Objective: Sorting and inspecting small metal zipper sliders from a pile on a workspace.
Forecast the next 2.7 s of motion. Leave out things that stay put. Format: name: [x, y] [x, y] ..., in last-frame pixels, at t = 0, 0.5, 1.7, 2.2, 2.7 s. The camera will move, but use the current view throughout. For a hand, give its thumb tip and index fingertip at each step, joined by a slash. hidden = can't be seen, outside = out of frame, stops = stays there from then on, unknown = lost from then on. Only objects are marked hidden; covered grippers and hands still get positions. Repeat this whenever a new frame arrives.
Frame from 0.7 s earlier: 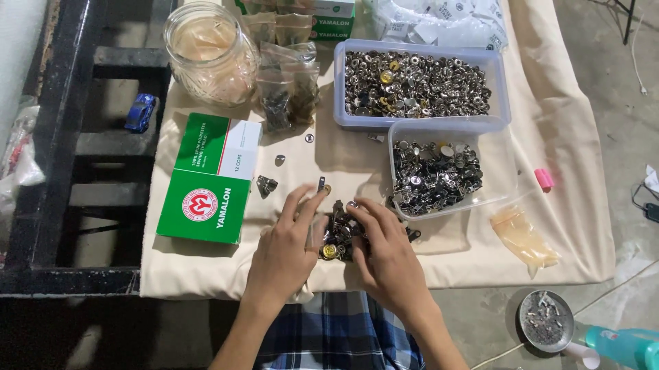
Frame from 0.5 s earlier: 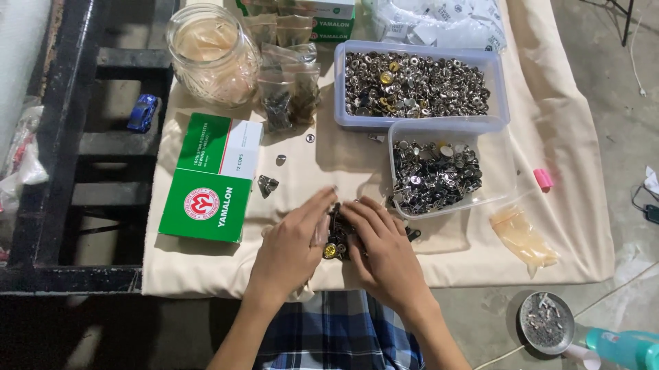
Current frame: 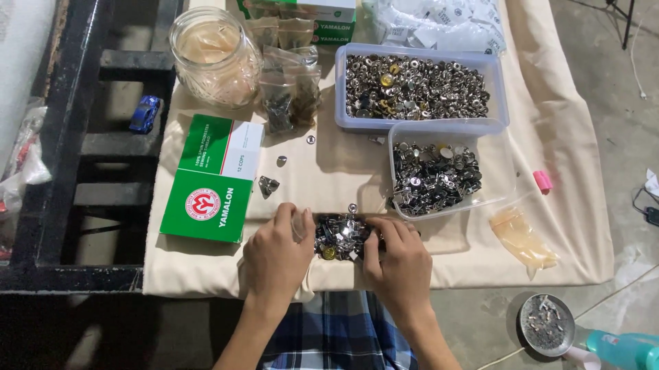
small clear plastic bag: [300, 225] [310, 236] [316, 235] [310, 232] [312, 231]
left hand: [307, 215]/[296, 224] [341, 242]/[329, 223] [340, 246]/[338, 217] [328, 239]/[337, 216] [334, 239]/[335, 222]
right hand: [373, 236]/[367, 223] [344, 264]/[351, 220] [353, 246]/[354, 221] [361, 240]/[352, 221] [355, 239]/[352, 228]

